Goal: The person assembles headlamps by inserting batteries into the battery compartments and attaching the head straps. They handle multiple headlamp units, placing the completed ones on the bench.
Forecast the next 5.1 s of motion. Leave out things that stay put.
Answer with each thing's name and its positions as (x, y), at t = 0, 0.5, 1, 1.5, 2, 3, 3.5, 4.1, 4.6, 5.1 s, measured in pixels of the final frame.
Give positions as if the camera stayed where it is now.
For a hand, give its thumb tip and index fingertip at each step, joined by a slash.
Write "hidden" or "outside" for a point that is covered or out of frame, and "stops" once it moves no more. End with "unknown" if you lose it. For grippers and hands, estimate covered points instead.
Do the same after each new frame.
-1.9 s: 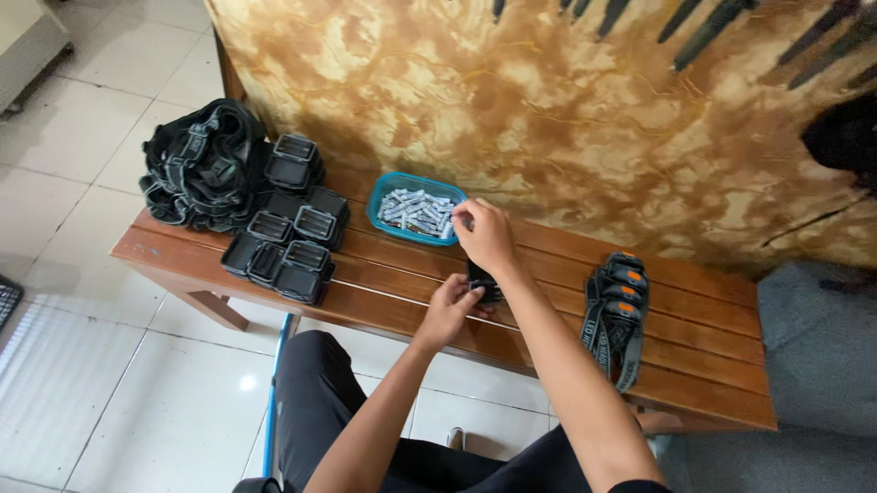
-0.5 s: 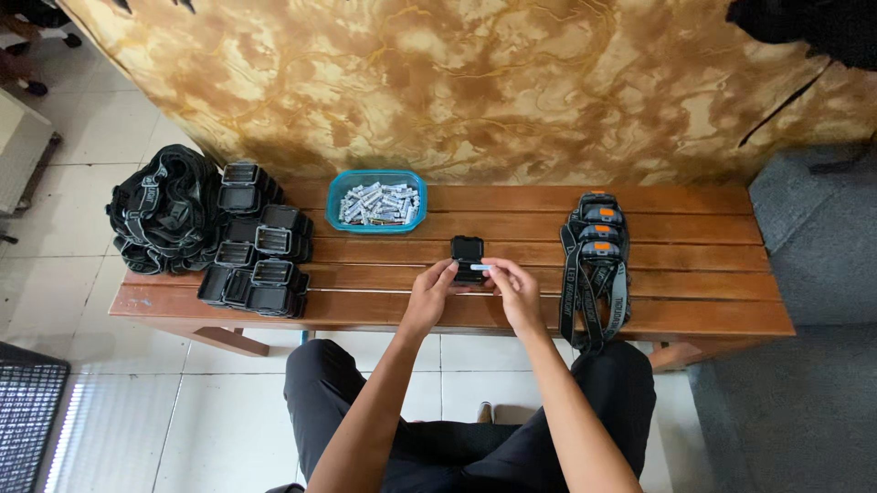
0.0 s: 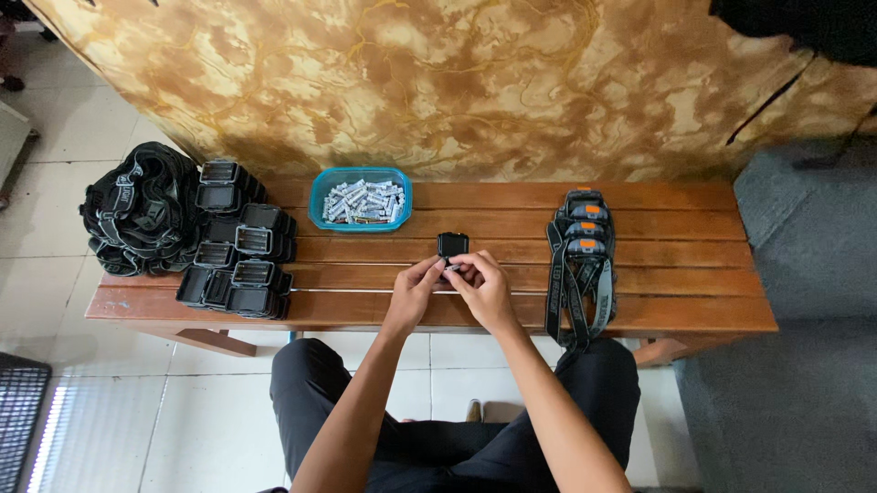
black headlamp body: (452, 255) (447, 257) (441, 259) (440, 261) (433, 265) (430, 263) (433, 261) (449, 264) stops
white AAA battery: hidden hidden hidden hidden hidden hidden (436, 195) (491, 273) (467, 277) (458, 278)
left hand: (442, 263)/(450, 253) (439, 261)/(446, 252) (426, 257)/(442, 255) (439, 265)/(436, 271) (447, 266)/(433, 262) (443, 267)/(435, 263) (429, 254)/(441, 255) (445, 261)/(451, 255) (452, 266)/(460, 273) (450, 265)/(457, 271)
right hand: (447, 273)/(450, 260) (444, 265)/(443, 261) (454, 266)/(447, 253) (452, 267)/(452, 272) (409, 208)/(409, 205) (386, 207)/(389, 199) (437, 200)/(432, 181) (494, 275)/(497, 257) (470, 281)/(469, 271) (466, 281)/(465, 271)

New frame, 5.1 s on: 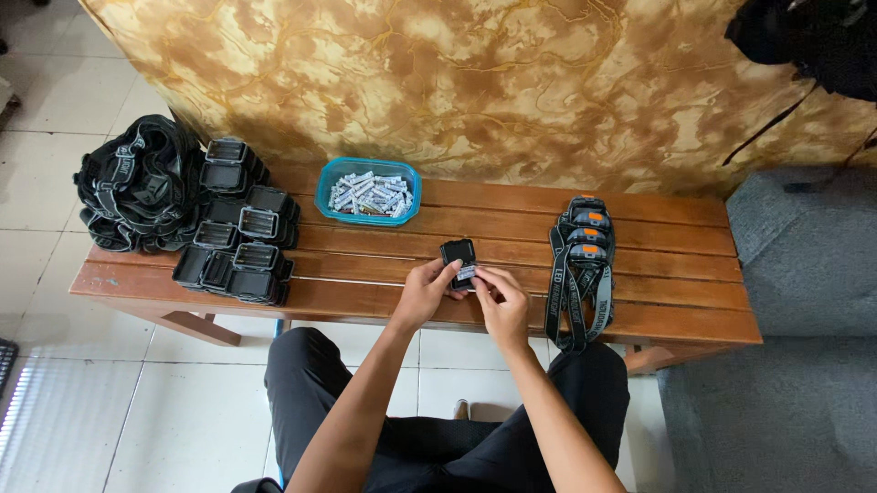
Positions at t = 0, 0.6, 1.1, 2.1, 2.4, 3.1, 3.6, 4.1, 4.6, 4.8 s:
white AAA battery: hidden hidden hidden (402, 182) (499, 234) (496, 271) (479, 272) stops
right hand: (473, 278)/(474, 268) (475, 291)/(460, 274) (457, 223)/(448, 211) (389, 184)/(386, 178) (499, 230)/(501, 221) (496, 277)/(495, 263) (475, 288)/(471, 280) (465, 289)/(477, 262) (468, 284)/(480, 258) (474, 284)/(478, 259)

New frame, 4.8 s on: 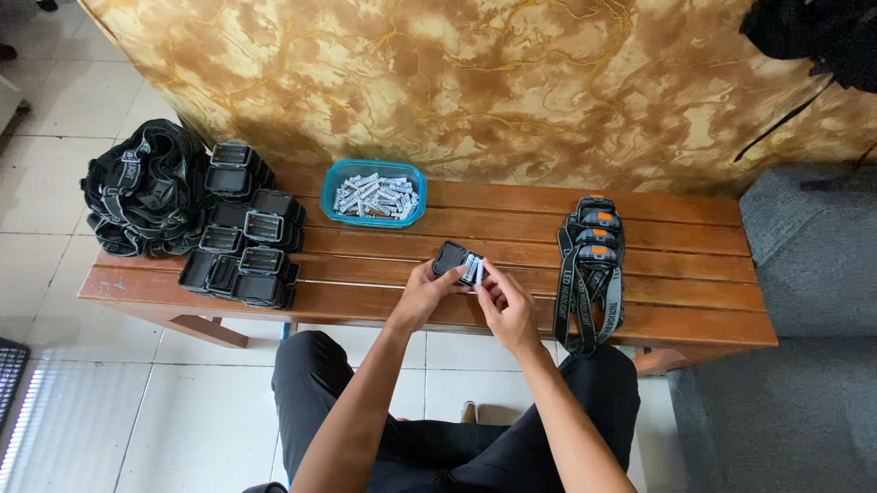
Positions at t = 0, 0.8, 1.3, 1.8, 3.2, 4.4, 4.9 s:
black headlamp body: (459, 264) (456, 265) (456, 268) (459, 272) (483, 271) (477, 275) (480, 268)
white AAA battery: (467, 266) (464, 264) (464, 270) (466, 274) (483, 277) hidden hidden
left hand: (470, 266)/(466, 267) (464, 271)/(457, 257) (465, 271)/(460, 253) (468, 273)/(468, 257) (482, 300)/(469, 257) (469, 279)/(464, 262) (472, 285)/(471, 257)
right hand: (478, 288)/(482, 261) (491, 285)/(494, 284) (477, 285)/(480, 287) (474, 289)/(474, 257) (493, 268)/(494, 258) (476, 288)/(480, 269) (484, 283)/(486, 261)

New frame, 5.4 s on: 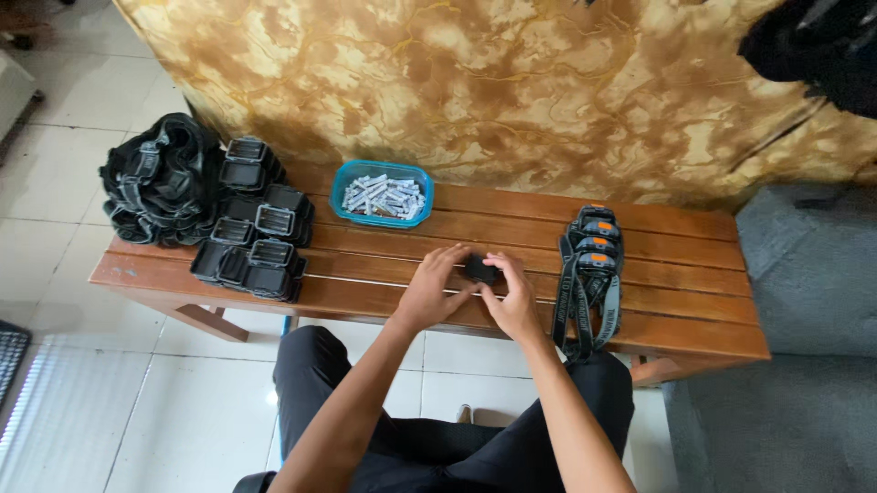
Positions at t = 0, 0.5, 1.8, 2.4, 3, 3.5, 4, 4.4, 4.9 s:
black and gray head strap: hidden hidden (116, 84) (433, 241) (474, 288) (477, 285) (499, 299) (493, 323) (486, 335)
left hand: (477, 293)/(471, 252) (468, 280)/(461, 255) (69, 46)/(60, 57) (432, 200)/(438, 195) (478, 288)/(486, 256) (442, 299)/(447, 274) (445, 310)/(431, 278) (480, 314)/(476, 308) (475, 316)/(474, 331)
right hand: (482, 285)/(484, 262) (481, 283)/(489, 253) (481, 281)/(490, 257) (479, 284)/(489, 255) (487, 285)/(493, 279) (524, 292)/(526, 264) (509, 308)/(510, 289) (490, 332)/(484, 300) (477, 342)/(471, 311)

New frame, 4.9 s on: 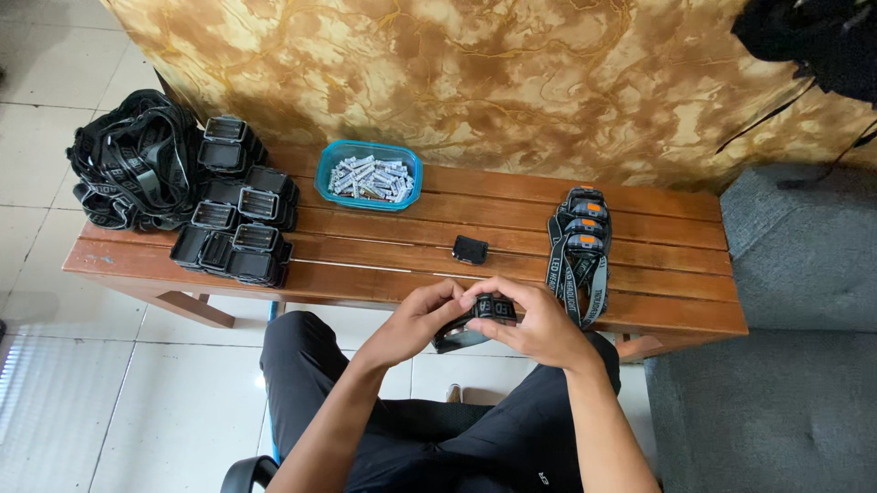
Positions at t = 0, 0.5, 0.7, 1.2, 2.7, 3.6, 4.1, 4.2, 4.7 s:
black and gray head strap: (476, 318) (469, 299) (461, 303) (467, 282) (472, 291) (470, 295) (494, 307) (499, 307) (515, 303)
left hand: (465, 299)/(464, 314) (438, 279)/(438, 290) (424, 275)/(424, 290) (426, 279)/(427, 257) (431, 289)/(432, 284) (449, 269)/(454, 284) (474, 254)/(445, 241) (481, 257)/(454, 241) (469, 246)/(461, 232)
right hand: (467, 325)/(461, 294) (492, 302)/(489, 273) (507, 302)/(504, 276) (505, 277)/(508, 257) (533, 286)/(520, 286) (510, 275)/(500, 283) (506, 280)/(499, 292) (511, 282)/(505, 291) (523, 286)/(519, 282)

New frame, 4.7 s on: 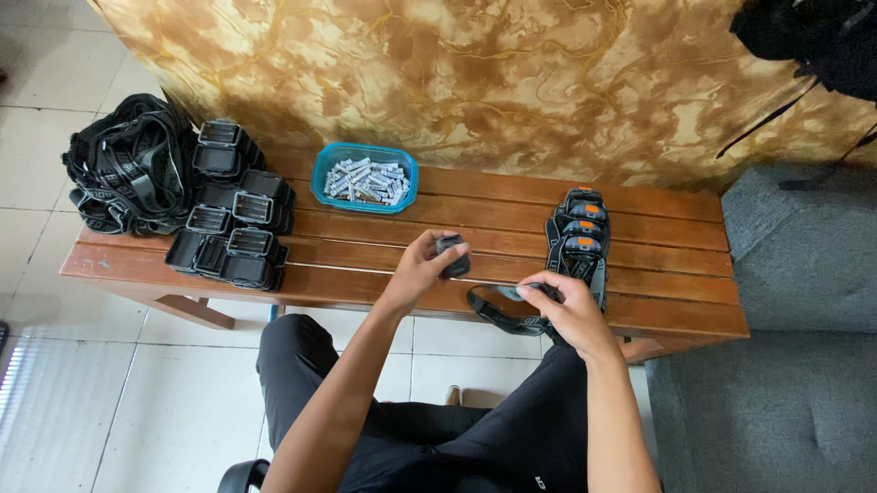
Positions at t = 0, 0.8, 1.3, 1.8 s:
black headlamp body: (452, 256) (464, 287) stops
black and gray head strap: (513, 307) (502, 327) (502, 333) (496, 328)
left hand: (466, 249)/(458, 234) (483, 273)/(474, 294) (486, 268)/(486, 288) (472, 269)/(475, 275)
right hand: (521, 289)/(517, 285) (525, 298)/(502, 302) (534, 313)/(514, 317) (528, 304)/(508, 310)

